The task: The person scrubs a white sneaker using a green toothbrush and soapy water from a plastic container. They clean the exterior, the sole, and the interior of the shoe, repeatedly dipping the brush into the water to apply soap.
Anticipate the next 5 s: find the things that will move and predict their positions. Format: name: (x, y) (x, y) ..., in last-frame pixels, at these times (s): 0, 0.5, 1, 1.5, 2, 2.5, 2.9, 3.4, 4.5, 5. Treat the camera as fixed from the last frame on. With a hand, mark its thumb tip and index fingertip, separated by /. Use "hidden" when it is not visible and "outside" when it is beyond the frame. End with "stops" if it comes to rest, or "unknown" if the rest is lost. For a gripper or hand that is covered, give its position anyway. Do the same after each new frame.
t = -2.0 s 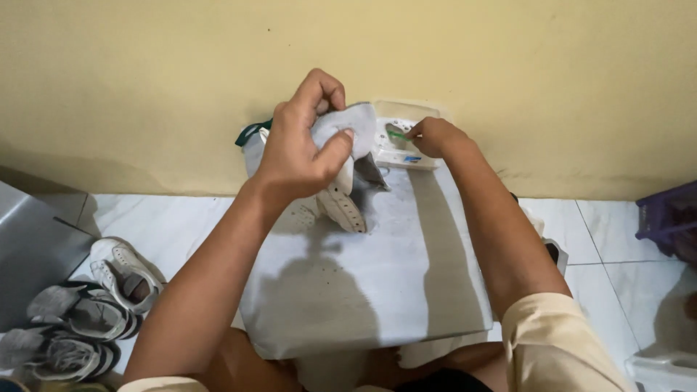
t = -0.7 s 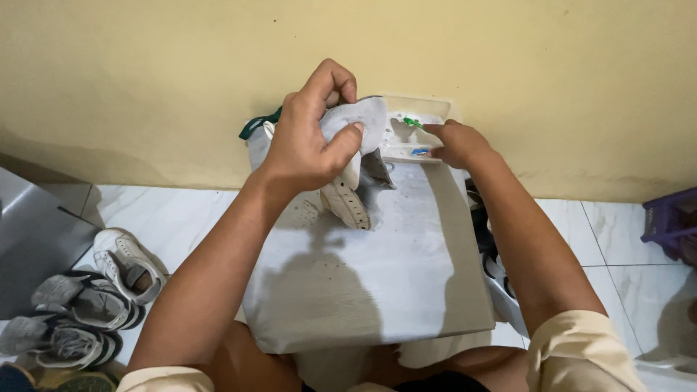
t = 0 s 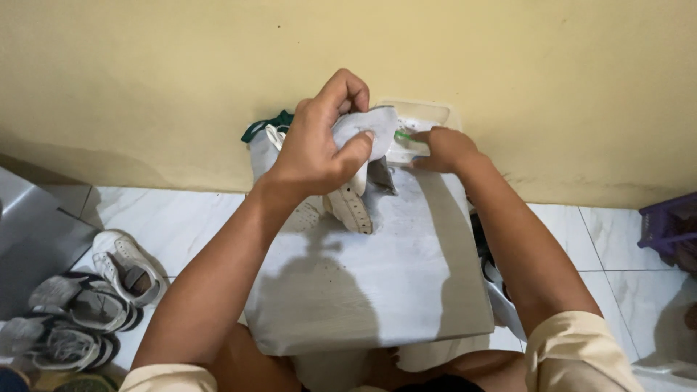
white sneaker: (351, 176) (347, 173) (354, 175) (357, 179) (356, 176) (364, 176) (364, 177) (360, 174) (395, 217) (394, 209)
green toothbrush: (414, 138) (440, 150) (451, 152) (413, 141) (451, 156) (462, 170) (450, 150) (479, 172) (443, 224) (426, 220)
left hand: (364, 137)/(358, 114) (353, 126)/(346, 108) (360, 131)/(354, 113) (367, 137)/(362, 117) (364, 132)/(358, 114) (369, 136)/(364, 113) (372, 141)/(370, 116) (360, 130)/(357, 110) (385, 238)/(398, 208) (374, 216)/(396, 219)
right hand: (410, 167)/(406, 134) (458, 162)/(443, 151) (469, 176)/(456, 156) (421, 138)/(421, 151) (464, 185)/(457, 159) (480, 197)/(467, 174) (464, 170)/(454, 152) (485, 195)/(484, 172) (407, 239)/(426, 242) (396, 239)/(405, 240)

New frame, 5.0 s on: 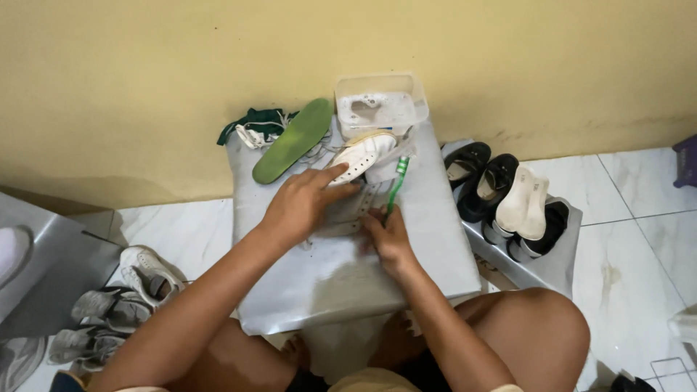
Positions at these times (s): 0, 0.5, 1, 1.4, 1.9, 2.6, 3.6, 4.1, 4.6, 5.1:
white sneaker: (354, 183) (343, 191) (344, 185) (342, 191) (339, 197) (339, 195) (337, 192) (335, 191) (338, 190) (342, 190)
green toothbrush: (394, 189) (383, 234) (373, 238) (377, 236) (352, 257) (370, 244) (369, 247) (389, 229) (354, 259) (372, 240)
left hand: (327, 192)/(352, 192) (337, 207)/(365, 193) (345, 206)/(370, 190) (337, 206)/(363, 188) stops
right hand: (366, 213)/(377, 213) (397, 253)/(387, 233) (396, 266)/(378, 246) (398, 268)/(383, 245) (371, 288)/(357, 266) (386, 275)/(375, 254) (389, 270)/(374, 252) (413, 261)/(398, 240) (369, 283)/(353, 264) (388, 263)/(375, 247)

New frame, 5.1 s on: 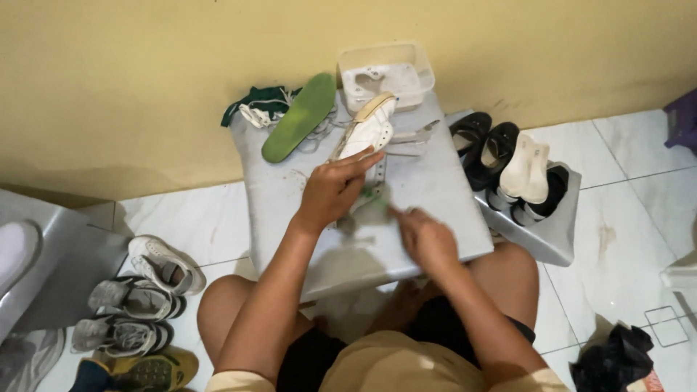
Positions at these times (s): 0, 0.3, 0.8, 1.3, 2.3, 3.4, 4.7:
green toothbrush: (387, 207) (367, 222) (380, 203) (389, 181) (393, 67) (429, 87) (439, 169)
right hand: (403, 227)/(389, 214) (384, 238)/(367, 226) (393, 216)/(383, 209) (410, 201)/(393, 188) (408, 68)/(398, 65) (441, 86)/(433, 87) (467, 181)/(451, 172)

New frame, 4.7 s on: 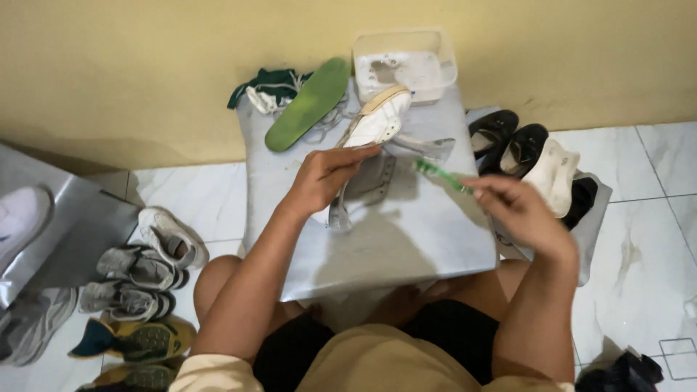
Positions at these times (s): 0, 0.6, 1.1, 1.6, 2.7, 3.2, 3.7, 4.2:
green toothbrush: (449, 179) (388, 177) (392, 174) (395, 176) (409, 184) (412, 171) (390, 194) (373, 204)
right hand: (478, 196)/(462, 184) (411, 199)/(392, 187) (410, 198)/(398, 188) (409, 199)/(398, 188) (426, 204)/(414, 194) (433, 195)/(419, 182) (413, 214)/(404, 204) (392, 222)/(374, 210)

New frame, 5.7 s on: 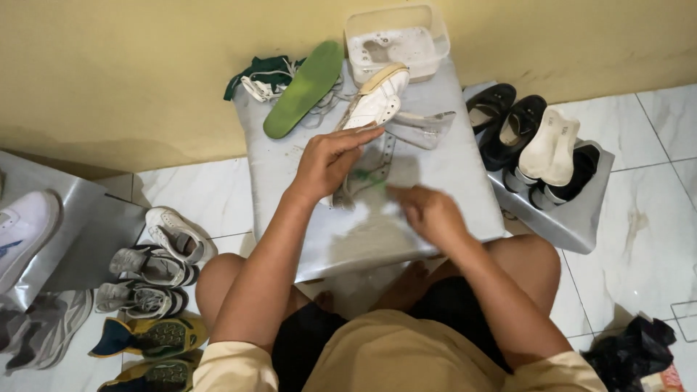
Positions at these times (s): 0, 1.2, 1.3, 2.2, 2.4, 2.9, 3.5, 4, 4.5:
green toothbrush: (383, 185) (405, 190) (389, 200) (392, 188) (384, 193) (402, 179) (370, 197) (396, 149) (377, 171)
left hand: (358, 146)/(382, 131) (358, 149)/(384, 135) (359, 149)/(385, 136) (356, 148)/(386, 134) (355, 147)/(385, 134) (354, 150)/(382, 134) (356, 153)/(381, 138) (358, 150)/(381, 136) (353, 139)/(368, 124)
right hand: (405, 204)/(392, 193) (416, 214)/(413, 206) (401, 222)/(399, 221) (408, 211)/(402, 204) (400, 218)/(393, 209) (417, 199)/(413, 193) (388, 213)/(377, 204) (410, 163)/(400, 156) (395, 182)/(384, 176)

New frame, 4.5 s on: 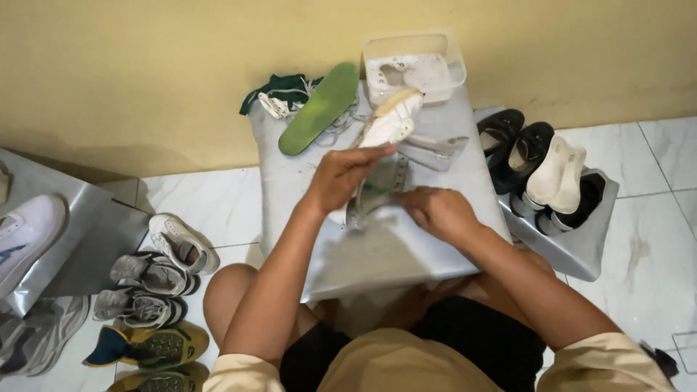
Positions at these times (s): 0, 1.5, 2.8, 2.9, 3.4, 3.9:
green toothbrush: (391, 195) (414, 72) (484, 75) (477, 76) (480, 78) (492, 84)
right hand: (409, 207)/(397, 200) (417, 72)/(419, 70) (497, 75)/(490, 71) (487, 79)/(482, 75) (494, 87)/(482, 78) (508, 104)/(493, 84)

